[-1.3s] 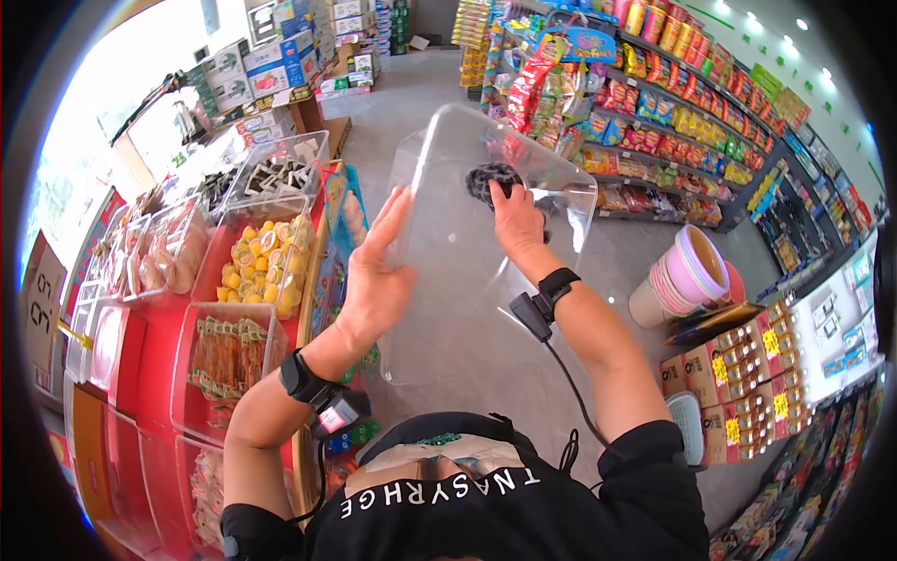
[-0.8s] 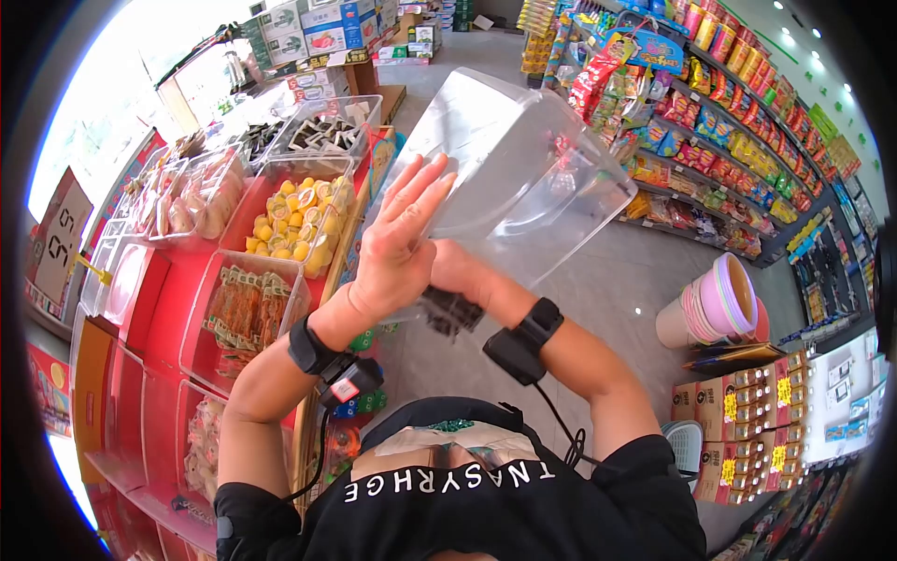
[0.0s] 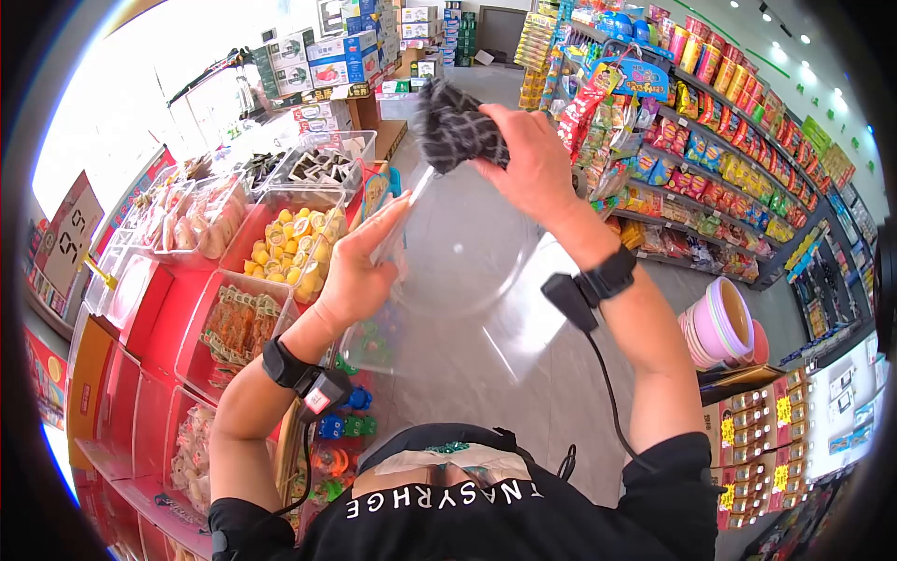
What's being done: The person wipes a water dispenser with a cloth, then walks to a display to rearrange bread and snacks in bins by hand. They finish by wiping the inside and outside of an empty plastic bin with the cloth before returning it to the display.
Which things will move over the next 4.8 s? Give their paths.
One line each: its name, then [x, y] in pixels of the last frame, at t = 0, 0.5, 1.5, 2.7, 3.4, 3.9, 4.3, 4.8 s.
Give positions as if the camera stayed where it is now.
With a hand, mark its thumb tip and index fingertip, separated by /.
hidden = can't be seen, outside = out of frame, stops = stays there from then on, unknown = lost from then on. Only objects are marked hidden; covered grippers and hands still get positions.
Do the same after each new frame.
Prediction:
empty clear plastic bin: [460, 266] [394, 236] [134, 288] [154, 304] [150, 296] [182, 250] hidden hidden
dark checkered cloth: [458, 129] [518, 168] [367, 278] [412, 309] [401, 312] [497, 277] [602, 290] [653, 311]
left hand: [383, 265]/[410, 204] [316, 250]/[324, 190] [110, 338]/[102, 330] [118, 335]/[118, 334] [176, 301]/[169, 310] [345, 351]/[351, 356] [396, 362]/[398, 361] [523, 243]/[527, 244]
right hand: [476, 163]/[488, 114] [509, 193]/[537, 154] [354, 247]/[356, 256] [405, 275]/[407, 285] [398, 282]/[398, 293] [504, 249]/[499, 260] [609, 267]/[600, 277] [668, 302]/[660, 303]

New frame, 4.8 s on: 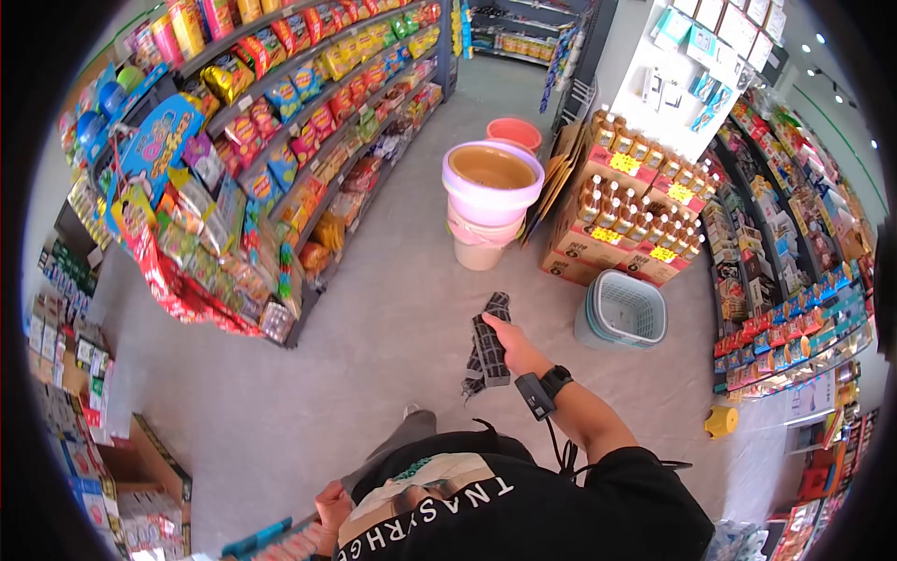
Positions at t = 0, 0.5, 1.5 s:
dark checkered cloth: [488, 345] [480, 298] [503, 255]
left hand: [350, 493]/[352, 488] [344, 439]/[340, 434] [328, 401]/[338, 398]
right hand: [484, 316]/[479, 326] [481, 267]/[474, 276] [505, 231]/[500, 236]

